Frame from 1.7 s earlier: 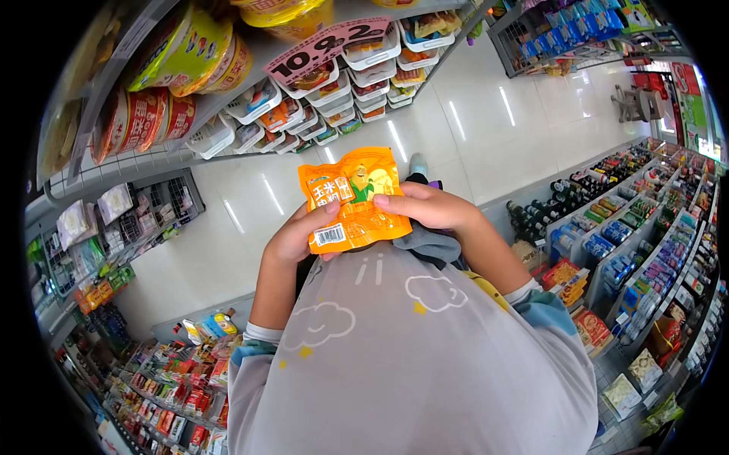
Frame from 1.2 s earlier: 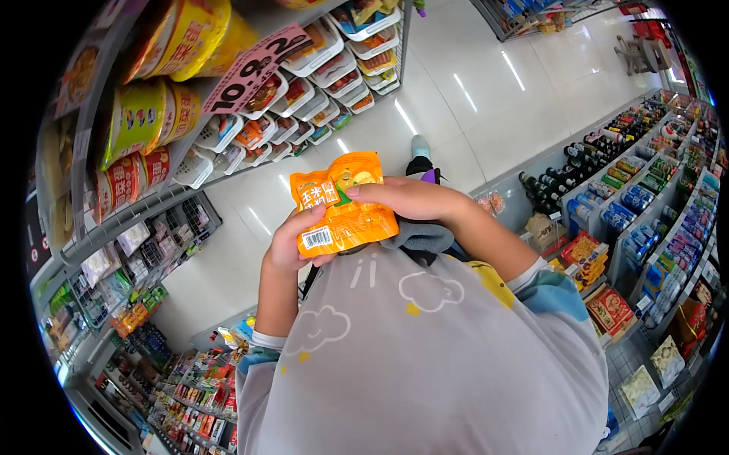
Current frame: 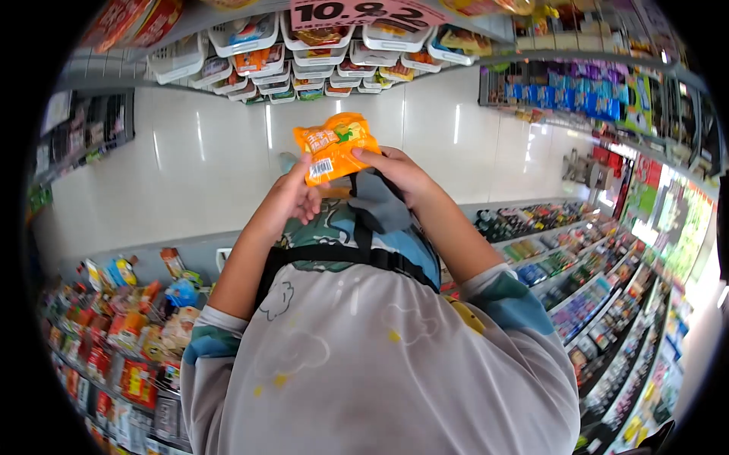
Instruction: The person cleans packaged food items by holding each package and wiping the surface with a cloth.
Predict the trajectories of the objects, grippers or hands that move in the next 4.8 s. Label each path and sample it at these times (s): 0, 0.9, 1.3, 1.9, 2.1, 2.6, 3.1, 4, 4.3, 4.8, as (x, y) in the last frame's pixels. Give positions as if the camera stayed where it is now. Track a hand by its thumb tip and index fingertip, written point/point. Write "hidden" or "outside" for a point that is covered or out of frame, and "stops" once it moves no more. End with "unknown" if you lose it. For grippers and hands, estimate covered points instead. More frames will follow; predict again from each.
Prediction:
orange corn sausage packet: (336, 148) (331, 83) (333, 83) (325, 83) (327, 81) (319, 83) (319, 83) hidden hidden hidden
yellow sausage packet with clear white back: hidden hidden hidden hidden hidden hidden (305, 74) (342, 178) (345, 176) (340, 147)
grey and purple cleaning cloth: (378, 201) (345, 105) (352, 106) (352, 110) (348, 109) (330, 112) (314, 100) (400, 195) (422, 178) (409, 168)
left hand: (308, 159)/(322, 187) (369, 204)/(350, 212) (368, 204)/(351, 211) (361, 202)/(343, 209) (360, 201)/(343, 209) (360, 202)/(342, 211) (362, 206)/(345, 215) (340, 186)/(344, 172) (363, 189)/(353, 176) (328, 186)/(324, 161)
right hand: (354, 150)/(349, 155) (344, 78)/(339, 85) (350, 86)/(346, 94) (341, 96)/(334, 80) (340, 93)/(335, 80) (320, 93)/(325, 90) (309, 81)/(316, 76) (384, 180)/(382, 182) (418, 183)/(411, 177) (372, 115)/(356, 112)

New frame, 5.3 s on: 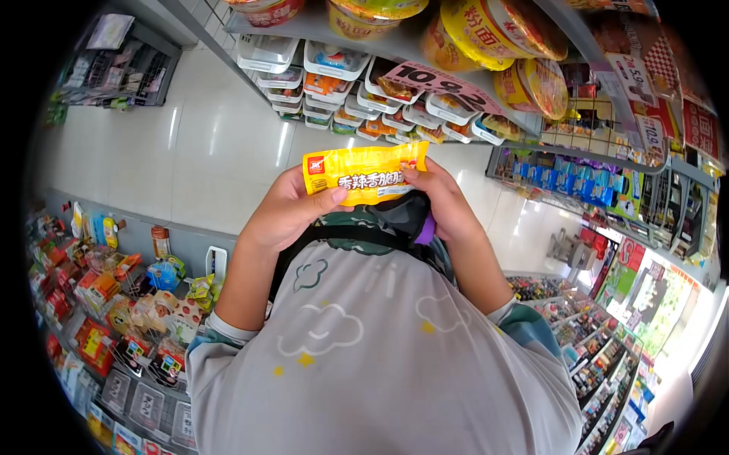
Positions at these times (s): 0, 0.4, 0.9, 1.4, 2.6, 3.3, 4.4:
yellow sausage packet with clear white back: (364, 174) (345, 176) (331, 171) (293, 176) (264, 185) (252, 184) (299, 165)
grey and purple cleaning cloth: (408, 216) (381, 222) (359, 221) (357, 176) (318, 232) (308, 225) (402, 212)
left hand: (340, 190)/(349, 164) (319, 191)/(334, 173) (301, 178)/(321, 164) (272, 161)/(305, 164) (265, 194)/(279, 184) (255, 203)/(267, 182) (293, 153)/(309, 149)
right hand: (405, 167)/(391, 157) (384, 174)/(369, 170) (363, 173)/(353, 167) (324, 226)/(309, 191) (285, 229)/(305, 223) (285, 240)/(302, 218) (423, 204)/(403, 216)

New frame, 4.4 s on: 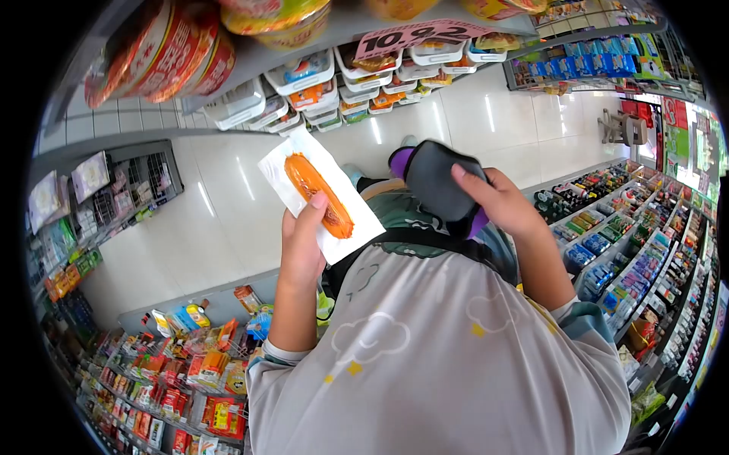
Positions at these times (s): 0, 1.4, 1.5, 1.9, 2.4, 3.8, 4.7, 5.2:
yellow sausage packet with clear white back: (319, 195) (446, 206) (445, 211) (414, 225) (390, 259) (399, 250) (427, 283) (453, 258)
grey and purple cleaning cloth: (441, 185) (542, 220) (529, 230) (500, 263) (435, 247) (458, 259) (467, 260) (483, 218)
left hand: (306, 190)/(321, 173) (455, 200)/(463, 200) (454, 212)/(462, 205) (423, 252)/(425, 219) (407, 276)/(415, 221) (416, 255)/(425, 249) (441, 317)/(449, 302) (470, 289)/(469, 282)
right hand: (456, 169)/(444, 188) (559, 238)/(542, 219) (549, 243)/(532, 227) (467, 297)/(480, 260) (422, 285)/(419, 262) (447, 324)/(439, 307) (432, 278)/(430, 240) (452, 250)/(432, 215)

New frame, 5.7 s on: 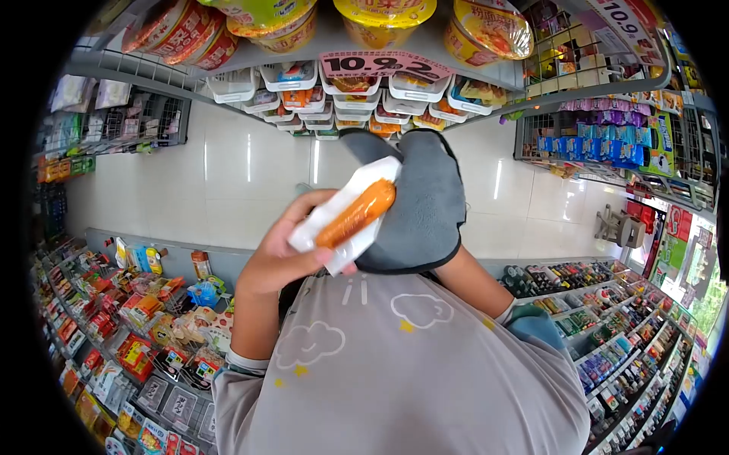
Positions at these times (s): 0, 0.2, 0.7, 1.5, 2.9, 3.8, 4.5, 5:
yellow sausage packet with clear white back: (353, 215) (325, 183) (279, 178) (296, 193) (288, 206) (290, 207) (298, 210) (298, 210)
grey and purple cleaning cloth: (418, 205) (411, 200) (361, 212) (378, 213) (353, 234) (348, 255) (347, 250) (347, 249)
left hand: (338, 258)/(349, 202) (263, 215)/(284, 172) (260, 164)/(270, 151) (294, 188)/(301, 166) (302, 200)/(307, 184) (284, 206)/(299, 187) (301, 235)/(309, 197) (293, 218)/(306, 194)
right hand: (363, 217)/(390, 170) (349, 202)/(398, 163) (313, 208)/(327, 188) (350, 204)/(361, 186) (325, 252)/(320, 218) (320, 276)/(313, 244) (321, 267)/(314, 241) (321, 270)/(316, 242)

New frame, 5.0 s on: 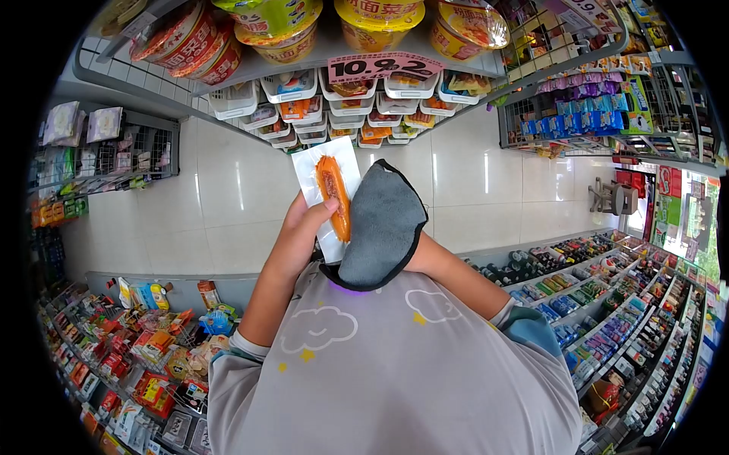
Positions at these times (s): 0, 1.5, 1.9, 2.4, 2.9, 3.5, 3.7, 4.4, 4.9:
yellow sausage packet with clear white back: (331, 197) (333, 206) (331, 206) (338, 199) (343, 197) (347, 180) (348, 175) (351, 174) (348, 182)
grey and purple cleaning cloth: (382, 227) (382, 234) (379, 231) (387, 230) (390, 228) (386, 215) (386, 212) (388, 209) (386, 217)
right hand: (359, 251)/(349, 227) (361, 254)/(351, 230) (359, 252)/(350, 231) (361, 252)/(352, 227) (366, 253)/(360, 230) (365, 238)/(358, 215) (367, 232)/(366, 210) (370, 230)/(362, 204) (367, 239)/(360, 215)

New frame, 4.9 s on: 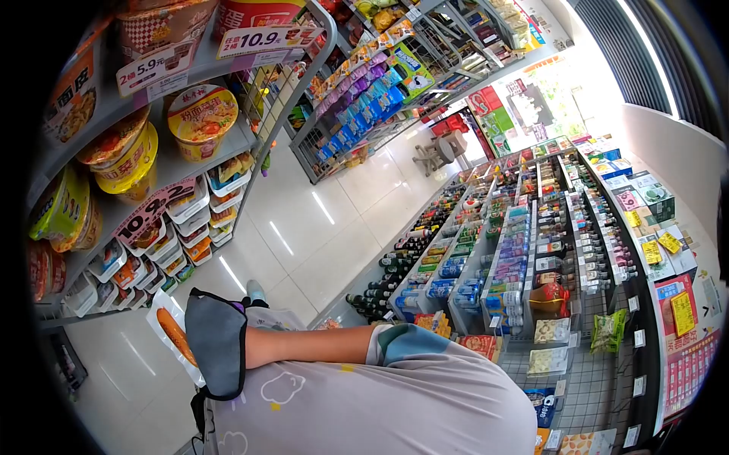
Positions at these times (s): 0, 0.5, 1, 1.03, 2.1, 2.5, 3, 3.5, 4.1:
yellow sausage packet with clear white back: (174, 336) (177, 339) (176, 340) (175, 340) (175, 337) (178, 328) (153, 377) (127, 398) (154, 376)
grey and purple cleaning cloth: (216, 344) (218, 347) (217, 347) (216, 347) (217, 345) (224, 335) (197, 371) (157, 395) (181, 357)
left hand: (206, 328)/(192, 298) (208, 334)/(195, 305) (205, 334)/(192, 306) (205, 335)/(192, 306) (120, 428)/(98, 402) (134, 435)/(126, 428) (129, 376)/(138, 355) (124, 407)/(120, 386) (154, 396)/(147, 369)
right hand: (216, 369)/(200, 354) (217, 371)/(202, 357) (217, 370)/(202, 356) (216, 370)/(202, 356) (215, 370)/(198, 354) (225, 366)/(205, 352) (220, 404)/(187, 391) (160, 419)/(144, 402) (165, 373)/(158, 355)

